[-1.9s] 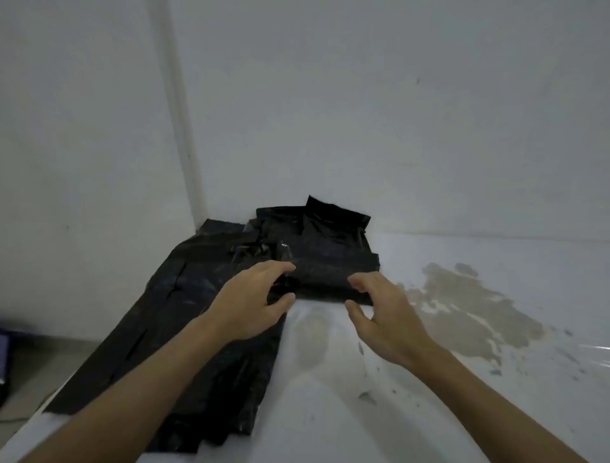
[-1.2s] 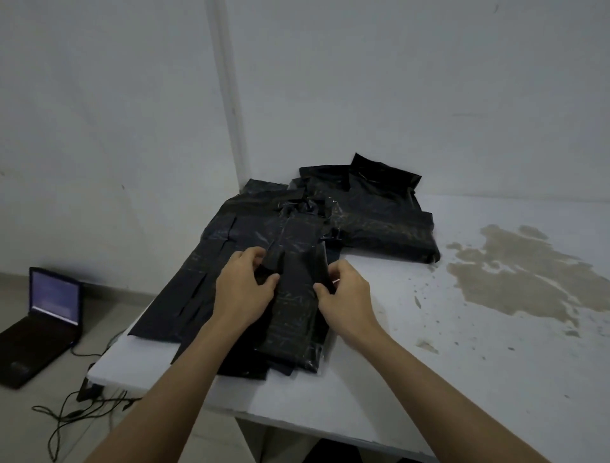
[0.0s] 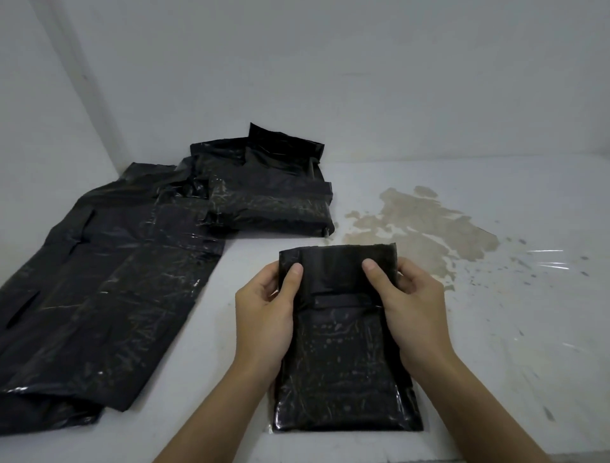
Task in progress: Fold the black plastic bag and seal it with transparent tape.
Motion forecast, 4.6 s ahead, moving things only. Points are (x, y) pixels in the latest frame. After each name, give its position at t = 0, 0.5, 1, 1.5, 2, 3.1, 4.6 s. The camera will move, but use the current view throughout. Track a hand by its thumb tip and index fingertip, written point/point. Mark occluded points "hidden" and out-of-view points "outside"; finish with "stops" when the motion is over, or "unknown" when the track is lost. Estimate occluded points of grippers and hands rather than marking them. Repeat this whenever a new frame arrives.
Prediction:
small black plastic bag: (341, 336) (343, 337) (343, 338) (346, 339) (340, 326) (338, 338) (336, 320)
left hand: (298, 265)/(310, 258) (296, 264)/(311, 262) (295, 262)/(310, 263) (293, 258)/(314, 267) (295, 250)/(298, 254) (285, 301)/(292, 312) (394, 385)/(378, 331)
right hand: (367, 261)/(362, 258) (375, 259)/(365, 255) (374, 258)/(364, 260) (382, 249)/(367, 256) (385, 250)/(375, 257) (374, 295)/(375, 314) (388, 355)/(376, 353)

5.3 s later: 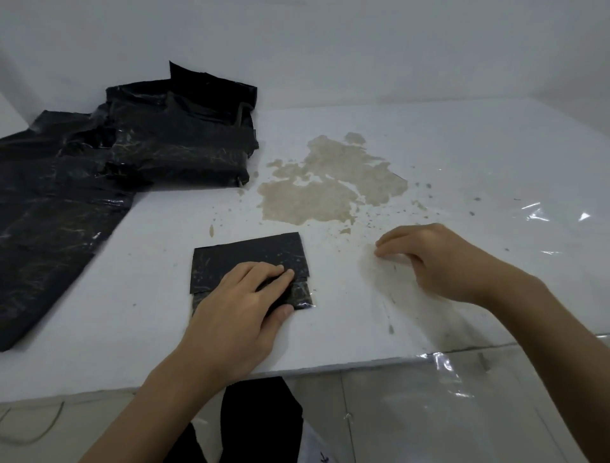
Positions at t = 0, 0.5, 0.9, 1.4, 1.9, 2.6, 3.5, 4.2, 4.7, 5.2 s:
small black plastic bag: (255, 264) (277, 274) (278, 274) (265, 278) (257, 278) (254, 284) (253, 282) (253, 280) (241, 278) (245, 278)
strip of transparent tape: hidden (394, 289) (397, 289) (260, 221) (267, 225) (255, 260) (253, 269) (258, 272) (242, 274) (248, 275)
left hand: (290, 302)/(288, 276) (318, 312)/(314, 278) (315, 316)/(315, 278) (266, 321)/(271, 239) (228, 231)/(242, 253) (224, 255)/(227, 268) (213, 270)/(203, 296) (210, 288)/(233, 282) (228, 276)/(218, 280) (241, 282)/(216, 282)
right hand: (414, 252)/(370, 248) (383, 277)/(366, 279) (383, 270)/(380, 279) (292, 210)/(310, 192) (296, 210)/(312, 194) (304, 248)/(308, 236) (302, 253)/(311, 213) (323, 283)/(297, 268) (258, 256)/(289, 265) (270, 246)/(293, 260)

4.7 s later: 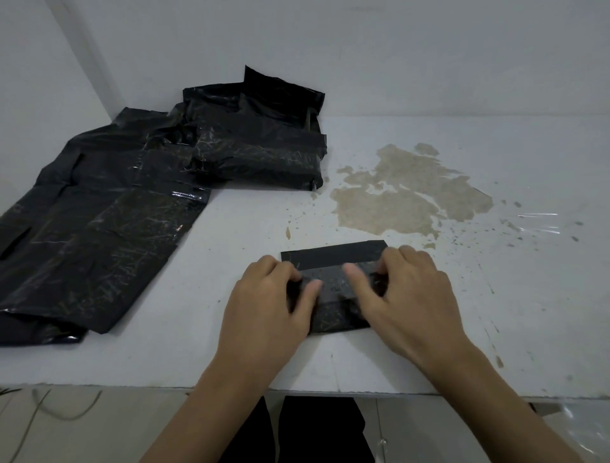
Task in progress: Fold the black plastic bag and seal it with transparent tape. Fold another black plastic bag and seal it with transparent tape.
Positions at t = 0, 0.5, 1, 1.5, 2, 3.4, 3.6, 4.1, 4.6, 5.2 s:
small black plastic bag: (335, 286) (338, 287) (345, 286) (341, 290) (340, 292) (469, 127) (476, 119) stops
long black plastic bag: (112, 239) (112, 239) (112, 239) (112, 239) (112, 239) (112, 239) (112, 239) (112, 239) (112, 239) (122, 246)
strip of transparent tape: (334, 283) (338, 283) (344, 283) (341, 285) (332, 288) (468, 125) (475, 115) (490, 97) hidden hidden
left hand: (313, 283)/(300, 285) (323, 290)/(298, 287) (340, 261)/(301, 271) (306, 263)/(293, 275) (314, 304)/(302, 274) (445, 151)/(450, 136) (446, 152)/(449, 136) (424, 127)/(420, 125) (155, 181)/(159, 166) (135, 207)/(111, 195)
right hand: (349, 265)/(376, 278) (354, 254)/(383, 273) (364, 261)/(381, 272) (374, 267)/(383, 276) (355, 265)/(348, 232) (483, 119)/(490, 116) (460, 129)/(459, 127) (429, 107)/(427, 96) (232, 197)/(232, 185) (216, 241)/(224, 240)

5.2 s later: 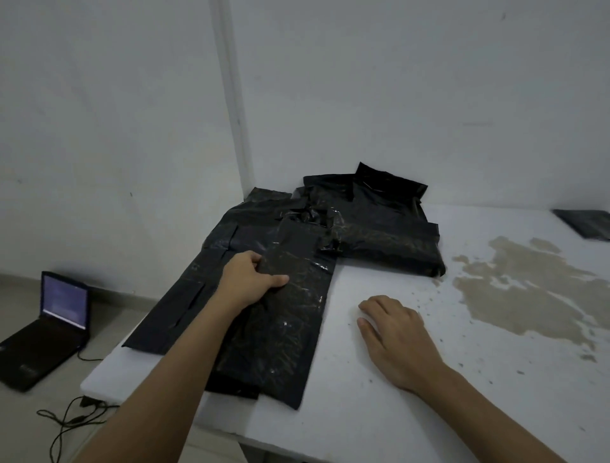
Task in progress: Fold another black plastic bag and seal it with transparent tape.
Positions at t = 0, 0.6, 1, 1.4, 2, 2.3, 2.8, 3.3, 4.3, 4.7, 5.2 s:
long black plastic bag: (276, 310) (404, 331) (477, 347) (482, 342) (482, 339) (479, 340) (453, 363) (442, 376) (451, 397) (454, 400) (446, 400)
left hand: (289, 277)/(267, 264) (395, 313)/(390, 296) (417, 241)/(430, 242) (429, 240)/(443, 239) (430, 235)/(448, 234) (429, 233)/(450, 234) (409, 243)/(412, 243) (400, 270)/(394, 267) (392, 304)/(392, 302) (409, 332)/(403, 325) (406, 336)/(406, 337)
right hand: (363, 319)/(360, 316) (418, 253)/(413, 242) (489, 288)/(484, 266) (512, 243)/(510, 238) (514, 243)/(514, 238) (511, 236)/(502, 238) (489, 248)/(486, 251) (469, 276)/(468, 279) (464, 314)/(455, 301) (460, 331)/(452, 330) (461, 340)/(454, 341)

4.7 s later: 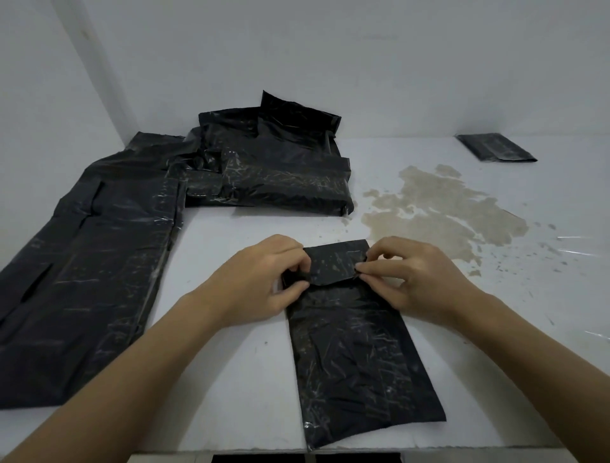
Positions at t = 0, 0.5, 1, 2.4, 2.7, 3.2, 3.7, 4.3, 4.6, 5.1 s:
long black plastic bag: (355, 342) (348, 343) (344, 345) (347, 349) (387, 366) (467, 388) (459, 383) (465, 386) (465, 386) (484, 399)
strip of transparent tape: hidden hidden hidden hidden hidden hidden (552, 316) outside outside outside
left hand: (308, 281)/(305, 274) (306, 285)/(309, 286) (307, 289)/(301, 294) (397, 323)/(381, 258) (445, 363)/(412, 279) (549, 386)/(485, 307) (531, 379)/(477, 314) (540, 385)/(478, 311) (543, 390)/(477, 310) (533, 358)/(500, 288)
right hand: (361, 270)/(355, 270) (362, 280)/(357, 281) (374, 289)/(366, 289) (402, 299)/(383, 290) (492, 291)/(458, 289) (586, 312)/(536, 292) (561, 291)/(528, 282) outside outside outside

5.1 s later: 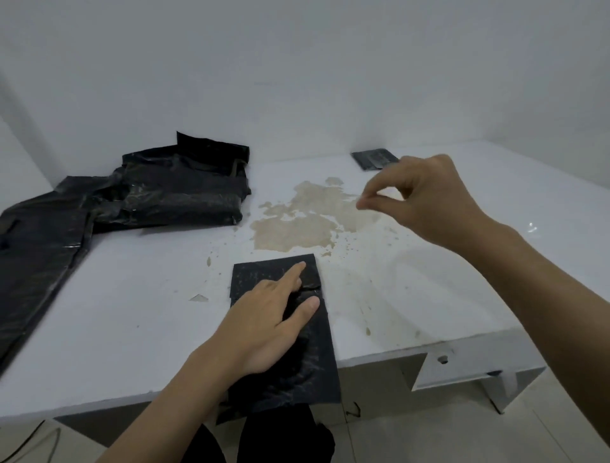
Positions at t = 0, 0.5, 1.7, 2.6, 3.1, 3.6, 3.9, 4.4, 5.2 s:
strip of transparent tape: (367, 220) (247, 191) (277, 225) (275, 273) (272, 285) (272, 288) (276, 289) (274, 289) (268, 291)
left hand: (316, 296)/(309, 254) (229, 229)/(275, 254) (249, 244)/(246, 249) (242, 264)/(233, 275) (242, 285)/(238, 295) (237, 290)/(232, 295) (239, 288)/(225, 301) (239, 303)/(246, 299) (249, 291)/(241, 291)
right hand: (355, 204)/(360, 203) (258, 182)/(261, 188) (300, 225)/(293, 208) (305, 283)/(313, 254) (302, 283)/(311, 255) (299, 286)/(311, 253) (302, 282)/(323, 246) (326, 312)/(307, 302) (291, 259)/(309, 271)

